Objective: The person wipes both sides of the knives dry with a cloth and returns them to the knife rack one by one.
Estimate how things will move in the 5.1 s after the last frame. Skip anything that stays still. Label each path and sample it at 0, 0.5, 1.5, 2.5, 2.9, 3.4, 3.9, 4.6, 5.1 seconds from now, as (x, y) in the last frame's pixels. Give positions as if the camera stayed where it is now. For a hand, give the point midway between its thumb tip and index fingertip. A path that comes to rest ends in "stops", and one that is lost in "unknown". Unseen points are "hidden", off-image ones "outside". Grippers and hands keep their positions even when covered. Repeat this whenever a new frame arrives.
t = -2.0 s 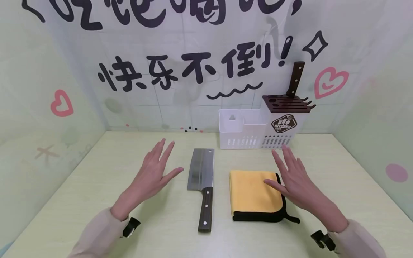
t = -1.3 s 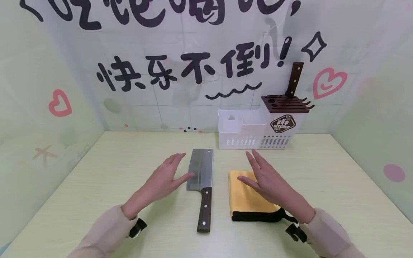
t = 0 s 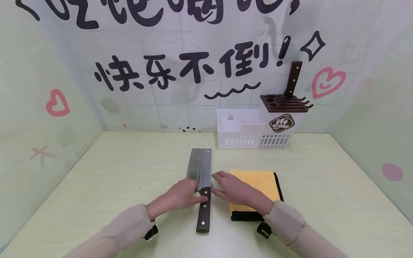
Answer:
cleaver with dark wooden handle: (201, 181) (201, 181) (202, 182) (200, 178) (201, 178) (203, 177) (206, 171) (209, 165) (216, 159)
left hand: (197, 198) (198, 204) (203, 203) (199, 201) (201, 200) (202, 198) (209, 194) (212, 187) (214, 189)
right hand: (206, 183) (207, 193) (202, 196) (197, 190) (197, 192) (201, 190) (205, 187) (206, 183) (213, 168)

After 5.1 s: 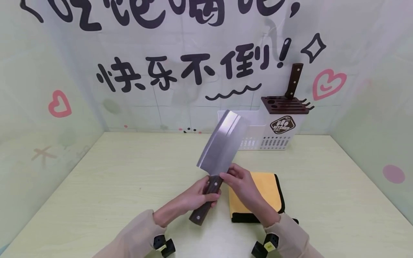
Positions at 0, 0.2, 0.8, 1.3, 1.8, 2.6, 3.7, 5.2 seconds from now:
cleaver with dark wooden handle: (216, 160) (224, 160) (232, 160) (232, 160) (230, 161) (218, 161) (215, 160) (211, 157)
yellow cloth with black trim: (256, 196) (256, 196) (256, 196) (256, 196) (256, 196) (256, 196) (256, 191) (263, 168)
left hand: (214, 189) (216, 190) (217, 191) (215, 190) (213, 189) (203, 187) (200, 185) (197, 184)
right hand: (213, 168) (216, 166) (220, 170) (222, 170) (221, 169) (229, 202) (242, 194) (256, 168)

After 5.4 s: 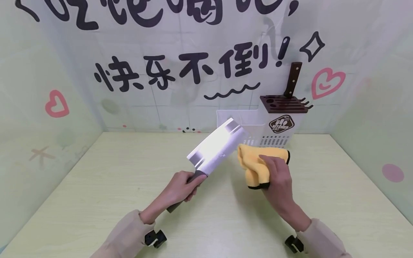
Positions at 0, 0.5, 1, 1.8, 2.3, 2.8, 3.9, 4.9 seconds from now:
cleaver with dark wooden handle: (210, 158) (216, 158) (218, 159) (218, 159) (217, 159) (217, 159) stops
yellow cloth with black trim: (262, 165) (241, 168) (232, 168) (231, 168) (234, 166) (237, 163) (256, 153) (266, 150)
right hand: (252, 163) (224, 172) (214, 172) (212, 174) (215, 171) (217, 166) (238, 155) (245, 152)

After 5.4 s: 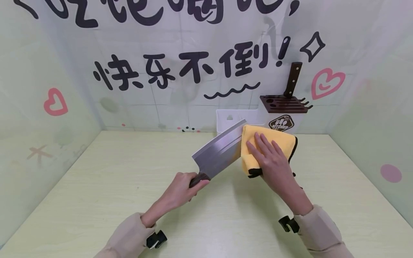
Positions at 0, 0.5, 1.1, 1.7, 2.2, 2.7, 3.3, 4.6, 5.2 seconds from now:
yellow cloth with black trim: (267, 150) (260, 153) (250, 159) (241, 164) (236, 167) (236, 166) (243, 162) (268, 148) (274, 146)
right hand: (245, 152) (239, 155) (230, 161) (222, 168) (217, 171) (217, 171) (224, 166) (250, 150) (252, 149)

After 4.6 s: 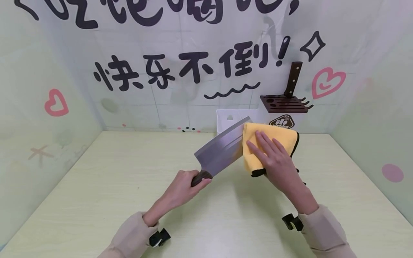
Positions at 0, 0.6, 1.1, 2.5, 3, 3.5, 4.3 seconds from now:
yellow cloth with black trim: (268, 148) (274, 145) (273, 146) (240, 162) (233, 164) (232, 163) (240, 154)
right hand: (250, 150) (252, 149) (251, 148) (219, 166) (214, 171) (213, 170) (221, 159)

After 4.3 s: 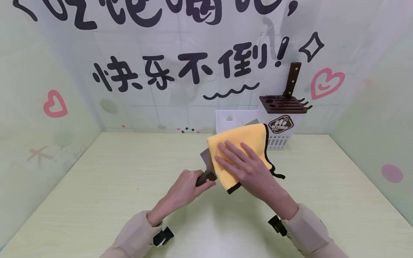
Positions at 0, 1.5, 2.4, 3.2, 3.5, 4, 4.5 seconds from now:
yellow cloth with black trim: (239, 155) (266, 139) (259, 146) (239, 156) (234, 159) (231, 161) (237, 157)
right hand: (220, 160) (247, 141) (238, 147) (218, 159) (214, 164) (213, 167) (220, 162)

